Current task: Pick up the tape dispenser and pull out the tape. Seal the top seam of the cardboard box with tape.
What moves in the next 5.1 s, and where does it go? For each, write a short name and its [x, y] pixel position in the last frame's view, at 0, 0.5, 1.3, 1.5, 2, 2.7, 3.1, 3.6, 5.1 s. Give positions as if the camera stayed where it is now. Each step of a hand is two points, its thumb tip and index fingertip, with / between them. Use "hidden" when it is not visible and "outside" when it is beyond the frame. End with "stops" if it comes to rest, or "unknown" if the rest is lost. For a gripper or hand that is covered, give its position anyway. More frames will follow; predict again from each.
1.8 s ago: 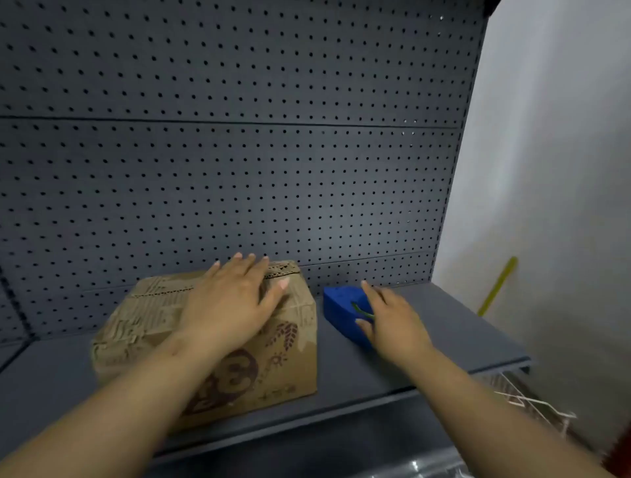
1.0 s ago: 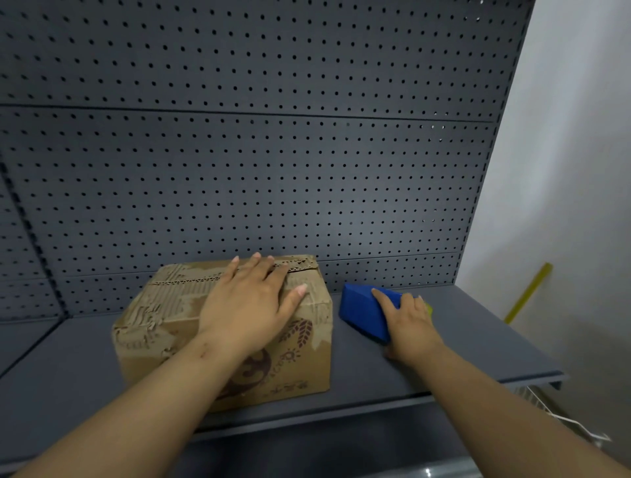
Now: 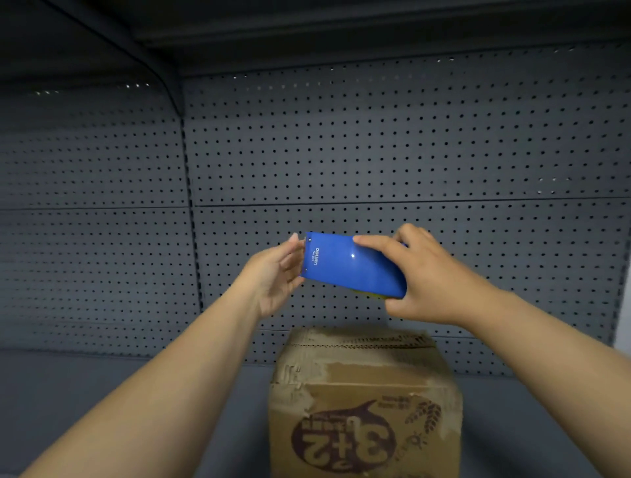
blue tape dispenser with yellowish tape roll: [363, 268] [340, 278] [389, 300] [389, 313] [388, 318] [400, 319] [452, 324] [508, 347] [529, 358]
left hand: [301, 238]/[311, 246] [283, 257]/[287, 261] [273, 313]/[273, 318] [279, 337]/[276, 344] [269, 352]/[273, 363] [335, 334]/[332, 318] [336, 335]/[330, 320] [337, 338]/[330, 321] [413, 346]/[408, 331]
right hand: [382, 296]/[352, 234] [362, 307]/[331, 242] [403, 329]/[375, 265] [406, 336]/[370, 277] [402, 337]/[367, 281] [429, 339]/[373, 285] [483, 350]/[430, 287] [539, 376]/[484, 309] [544, 364]/[478, 333]

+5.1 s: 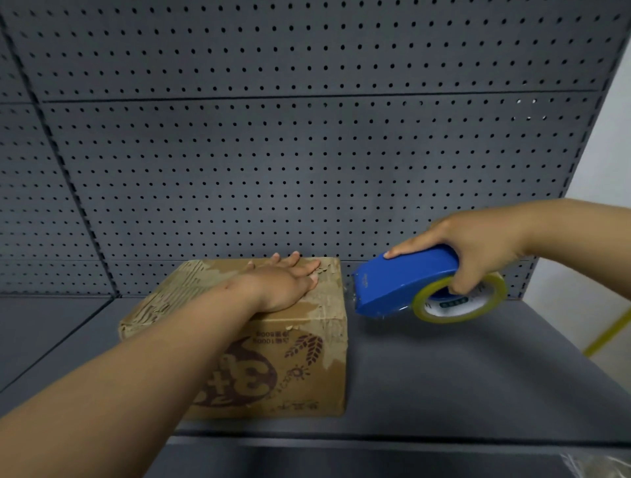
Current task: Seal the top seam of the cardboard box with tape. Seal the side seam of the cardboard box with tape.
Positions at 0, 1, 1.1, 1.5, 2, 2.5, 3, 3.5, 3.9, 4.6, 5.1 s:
blue tape dispenser with yellowish tape roll: [426, 285] [429, 283] [439, 307] [419, 231] [376, 174] [207, 150] [90, 155] outside outside outside [5, 324]
left hand: [316, 274]/[319, 257] [316, 275]/[319, 256] [316, 275]/[319, 257] [325, 269]/[336, 240] [359, 280]/[366, 282] [165, 111]/[201, 140] [96, 99]/[133, 136] [94, 172]/[80, 169] [85, 207]/[88, 207] [190, 241]/[187, 249] [207, 258]/[207, 263]
right hand: [445, 290]/[377, 258] [441, 283]/[377, 259] [453, 309]/[387, 293] [418, 249]/[399, 193] [375, 203]/[379, 126] [207, 186]/[202, 94] [121, 201]/[56, 112] outside outside outside/[28, 250] outside/[54, 258]

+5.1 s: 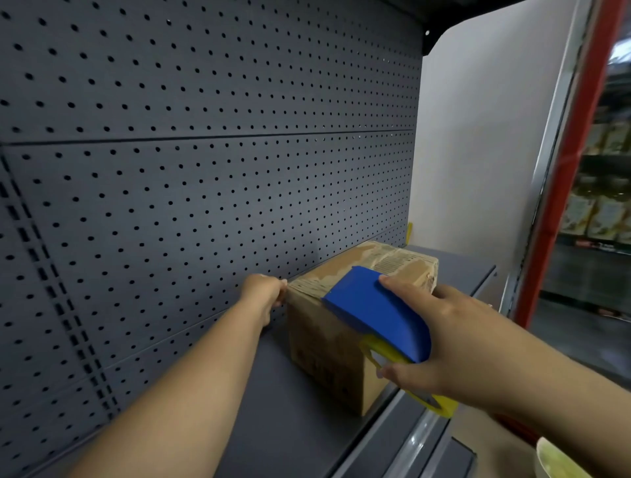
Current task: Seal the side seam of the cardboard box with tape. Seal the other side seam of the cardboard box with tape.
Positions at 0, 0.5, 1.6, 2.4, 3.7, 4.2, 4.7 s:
blue tape dispenser with yellowish tape roll: [385, 325] [388, 327] [518, 432] outside [472, 191] [476, 182] [465, 196]
left hand: [285, 283]/[287, 287] [311, 282]/[316, 262] [309, 290]/[309, 276] [370, 298]/[329, 284] [374, 182]/[366, 211] [395, 178]/[402, 178] [390, 191]/[398, 185]
right hand: [373, 372]/[373, 264] [377, 371]/[376, 266] outside/[477, 347] outside/[461, 436] [468, 221]/[482, 159] [475, 216]/[478, 158] [457, 235]/[462, 167]

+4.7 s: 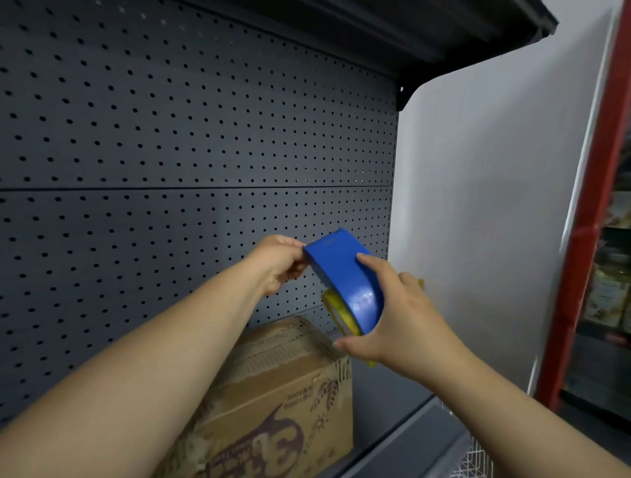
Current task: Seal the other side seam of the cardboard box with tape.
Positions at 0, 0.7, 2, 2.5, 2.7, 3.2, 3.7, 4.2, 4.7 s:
blue tape dispenser with yellowish tape roll: [352, 287] [378, 336] [372, 357] [414, 399] [465, 448] [468, 469] [485, 466] [476, 456] [466, 459]
left hand: [304, 260]/[310, 255] [293, 252]/[286, 252] [320, 322]/[317, 337] [314, 319]/[306, 336] [314, 316]/[307, 334] [330, 314]/[306, 312] [334, 347]/[305, 325] stops
right hand: [333, 340]/[353, 246] [355, 365]/[378, 282] [348, 352]/[364, 309] [384, 431]/[393, 339] outside/[430, 374] [418, 477]/[407, 380] [413, 436]/[396, 370] [416, 449]/[399, 384] [405, 442]/[386, 382]

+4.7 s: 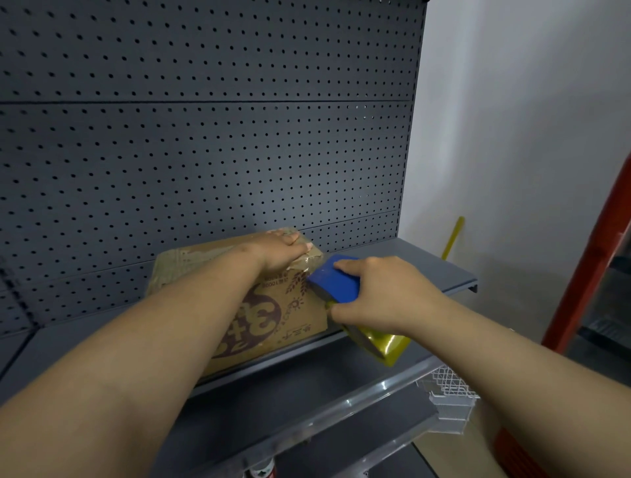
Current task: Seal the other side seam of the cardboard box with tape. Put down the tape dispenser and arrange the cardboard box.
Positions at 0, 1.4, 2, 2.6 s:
blue tape dispenser with yellowish tape roll: [353, 301] [340, 241] [334, 258] [334, 258]
left hand: [309, 245]/[296, 231] [256, 198]/[256, 192] [131, 244]/[162, 241] [146, 266]/[147, 251]
right hand: [332, 302]/[335, 265] [344, 265]/[340, 233] [340, 207]/[325, 213] [322, 218]/[307, 222]

